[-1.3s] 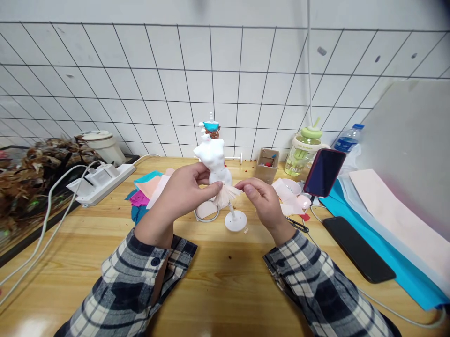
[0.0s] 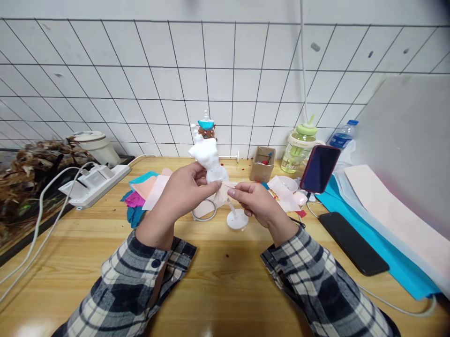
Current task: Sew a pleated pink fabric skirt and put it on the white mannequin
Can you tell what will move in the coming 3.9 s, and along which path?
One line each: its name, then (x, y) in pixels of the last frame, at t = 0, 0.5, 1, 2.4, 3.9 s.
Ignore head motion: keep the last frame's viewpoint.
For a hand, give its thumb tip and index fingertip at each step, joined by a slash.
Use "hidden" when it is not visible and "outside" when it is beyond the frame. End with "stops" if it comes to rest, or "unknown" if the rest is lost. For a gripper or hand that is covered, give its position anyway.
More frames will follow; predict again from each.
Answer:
white mannequin on a round stand: (214, 169) (212, 167) (214, 169) (242, 168) (242, 171)
pleated pink fabric skirt: (223, 194) (223, 191) (224, 193) (242, 182) (240, 184)
left hand: (223, 183)/(219, 174) (222, 183)/(218, 172) (222, 182)/(218, 173) (237, 222)/(239, 209) (219, 202)/(221, 205)
right hand: (226, 191)/(230, 198) (229, 189)/(232, 194) (229, 196)/(233, 194) (238, 197)/(237, 193) (265, 156)/(262, 157)

